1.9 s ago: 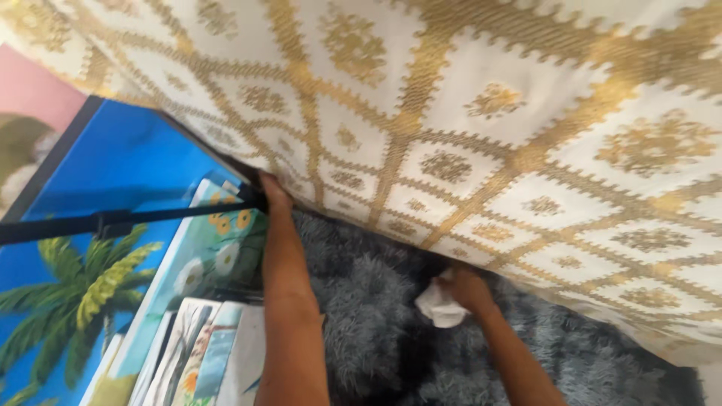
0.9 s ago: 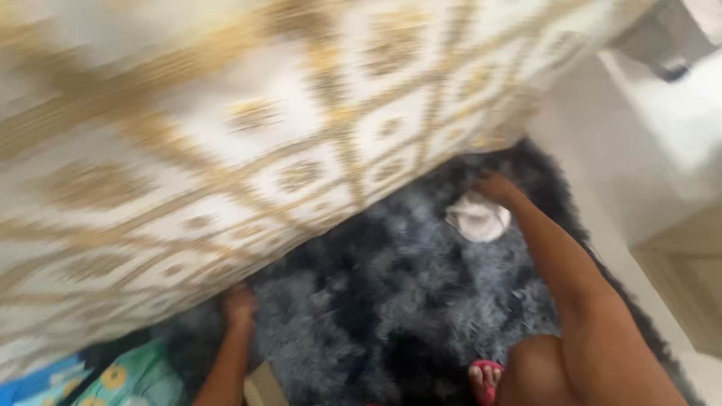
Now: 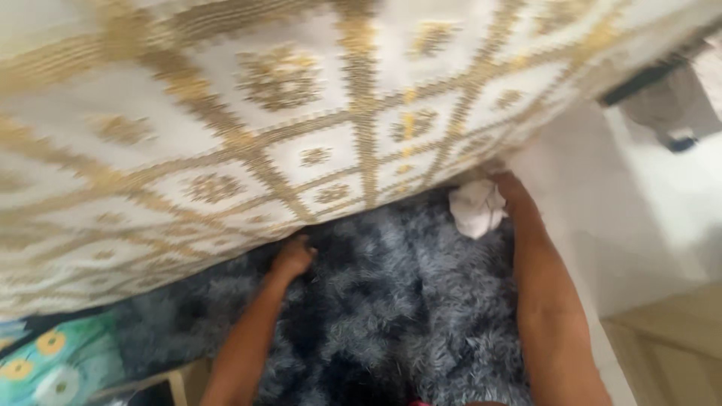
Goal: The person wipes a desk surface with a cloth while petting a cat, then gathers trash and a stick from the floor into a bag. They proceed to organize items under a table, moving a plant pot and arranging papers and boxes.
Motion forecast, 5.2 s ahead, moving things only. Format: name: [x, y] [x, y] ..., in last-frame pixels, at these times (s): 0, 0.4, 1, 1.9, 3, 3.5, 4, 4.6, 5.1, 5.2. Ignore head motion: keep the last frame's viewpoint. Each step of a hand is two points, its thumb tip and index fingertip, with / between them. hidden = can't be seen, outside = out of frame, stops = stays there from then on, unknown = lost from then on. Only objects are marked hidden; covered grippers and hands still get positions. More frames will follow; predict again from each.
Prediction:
white cloth: [476, 209] [461, 203] [334, 297] [232, 342] [242, 342] [288, 285] [418, 219] [524, 289] [514, 239] [522, 236]
cardboard box of artwork: [158, 390] [158, 390] [158, 390] outside [116, 367] [115, 363] [115, 363] hidden hidden hidden
left hand: [318, 249]/[308, 238] [334, 280]/[333, 263] outside outside [218, 405]/outside outside/[234, 393] [228, 357]/[233, 346] [354, 305]/[358, 288] [403, 265]/[403, 251] [429, 258]/[428, 243]
right hand: [483, 175]/[500, 161] [469, 176]/[476, 169] [305, 293]/[304, 280] [200, 331]/[187, 299] [209, 319]/[203, 296] [281, 271]/[279, 248] [429, 233]/[422, 227] [495, 234]/[533, 218] [531, 201]/[546, 198] [536, 197]/[562, 190]

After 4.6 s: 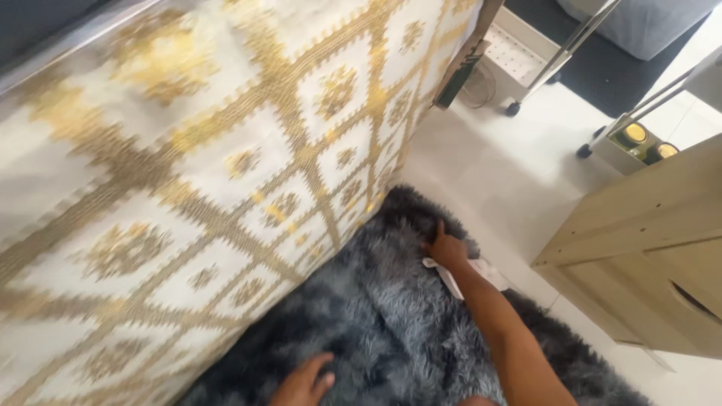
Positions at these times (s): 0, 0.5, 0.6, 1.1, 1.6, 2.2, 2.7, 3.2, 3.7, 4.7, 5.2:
white cloth: [465, 274] [438, 236] [440, 232] [461, 195] [478, 178] [469, 175] [471, 190] [487, 202] [487, 185] [582, 332] outside
brown and green paper bag: [460, 77] [460, 77] [460, 77] [460, 77] [462, 71] [451, 65] [455, 62] [461, 65] [479, 60] hidden hidden
left hand: [329, 376]/[327, 356] [353, 313]/[348, 300] [371, 296]/[364, 283] [428, 157]/[425, 155] [445, 133]/[448, 126] [416, 105]/[419, 96] [419, 104]/[421, 94] [412, 112]/[412, 104] [468, 171]/[475, 163] [603, 265]/[623, 311] unknown
right hand: [420, 241]/[441, 212] [433, 199]/[444, 191] [433, 196]/[450, 180] [475, 143]/[475, 137] [490, 141]/[496, 125] [491, 141]/[491, 137] [489, 157]/[490, 153] [507, 169]/[506, 166] [547, 149]/[538, 147] [632, 266]/[595, 269] unknown

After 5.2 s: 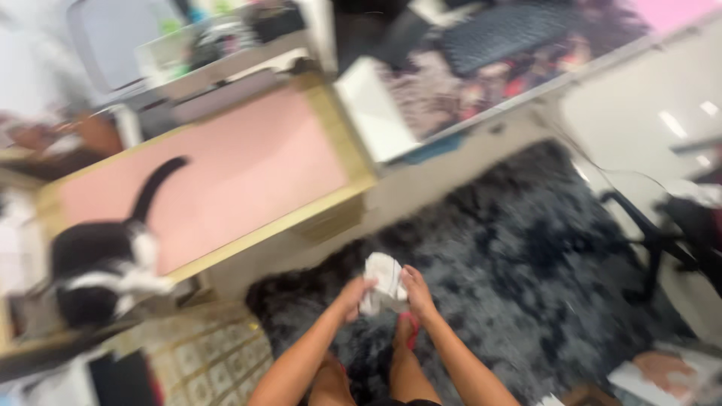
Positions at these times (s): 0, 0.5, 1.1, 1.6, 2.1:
white cloth: [384, 282] [434, 153] [454, 121] [595, 177] [592, 148]
left hand: [378, 284]/[385, 280] [418, 154]/[409, 134] [445, 141]/[455, 125] [602, 151]/[601, 149] [540, 148]/[535, 147]
right hand: [401, 270]/[399, 265] [499, 264]/[486, 260] [514, 208]/[503, 208] [602, 176]/[593, 172] [595, 145]/[594, 143]

